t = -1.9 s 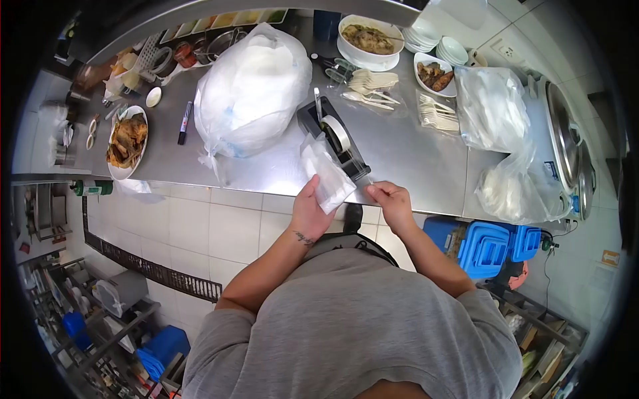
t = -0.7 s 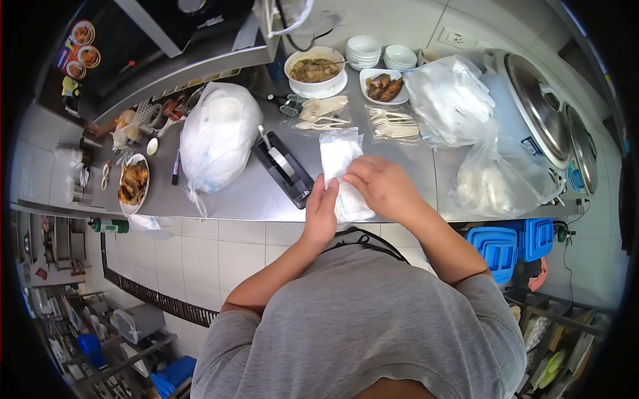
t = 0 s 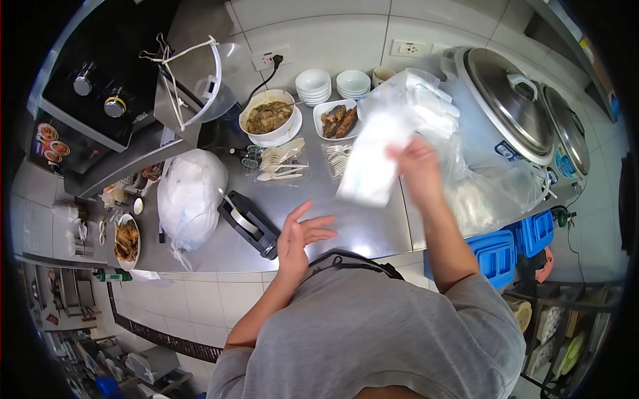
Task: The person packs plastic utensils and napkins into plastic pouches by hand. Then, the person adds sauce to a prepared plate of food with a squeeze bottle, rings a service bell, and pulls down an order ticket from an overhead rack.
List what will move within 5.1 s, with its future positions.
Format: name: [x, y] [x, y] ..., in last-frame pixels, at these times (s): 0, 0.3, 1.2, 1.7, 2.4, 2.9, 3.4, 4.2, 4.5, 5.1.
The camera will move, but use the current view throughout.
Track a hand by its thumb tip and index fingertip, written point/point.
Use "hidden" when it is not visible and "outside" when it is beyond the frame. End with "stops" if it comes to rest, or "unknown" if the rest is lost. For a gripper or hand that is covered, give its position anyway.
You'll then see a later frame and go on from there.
clear plastic pouch with napkin and utensils: [374, 160] [428, 104] hidden hidden hidden hidden hidden hidden hidden hidden
squeeze bottle of dark sauce: hidden hidden hidden hidden [118, 201] [118, 201] [118, 201] [119, 197] [97, 210] [95, 224]
left hand: [295, 222]/[311, 206] [310, 207]/[314, 198] [323, 181]/[327, 176] [299, 229]/[302, 223] [158, 306]/[158, 301] [148, 304]/[150, 301] [184, 352]/[187, 354] [105, 266]/[110, 264] stops
right hand: [389, 152]/[392, 153] [420, 135]/[420, 133] [353, 222]/[349, 207] [350, 217]/[347, 205] [179, 301]/[177, 297] [148, 293]/[149, 287] [111, 287]/[111, 283] [116, 203]/[120, 193] [99, 215]/[93, 205] [96, 225]/[91, 223]

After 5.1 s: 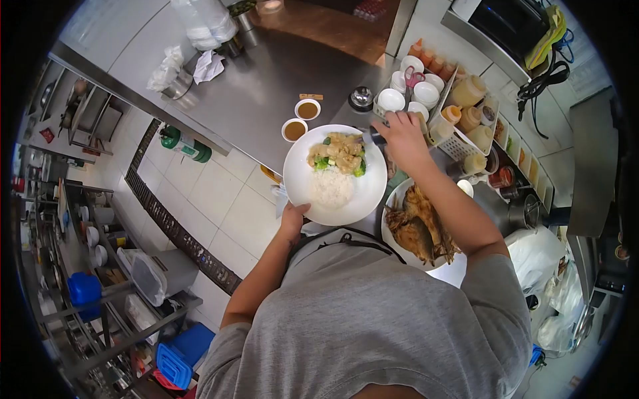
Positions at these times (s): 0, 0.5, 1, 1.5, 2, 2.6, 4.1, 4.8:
white plate of rice, broccoli and meat: [334, 175] [335, 174] [314, 157] [264, 79] [274, 60] stops
squeeze bottle of dark sauce: [382, 133] [392, 147] [450, 151] [443, 152] stops
small brown tag: [310, 97] [310, 97] [310, 97] [310, 97] [310, 97] [314, 83] hidden hidden
left hand: [309, 204]/[308, 194] [309, 203]/[309, 195] [279, 190]/[282, 181] [244, 101]/[247, 98] [264, 89]/[261, 81] [296, 84]/[297, 81] unknown
right hand: [391, 141]/[378, 124] [400, 160]/[394, 135] [441, 153]/[461, 142] [429, 178]/[447, 164] [365, 104]/[368, 89] [319, 76]/[327, 72] [374, 150]/[381, 135] [446, 254]/[448, 251]

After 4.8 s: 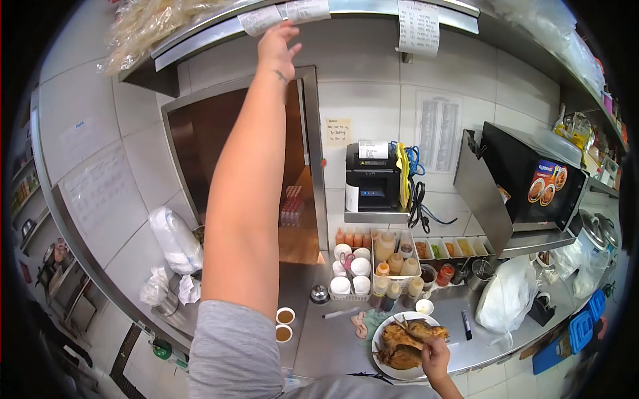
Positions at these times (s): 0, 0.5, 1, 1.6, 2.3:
white paper order ticket: [307, 11] [294, 152] [295, 333] [196, 291] hidden
left hand: [294, 30]/[290, 23] [275, 156]/[276, 152] [298, 338]/[302, 333] [185, 280]/[186, 282] [404, 380]/[412, 379]
right hand: [427, 346]/[426, 343] [407, 353]/[408, 347] [312, 344]/[313, 327] [318, 359]/[321, 349] outside

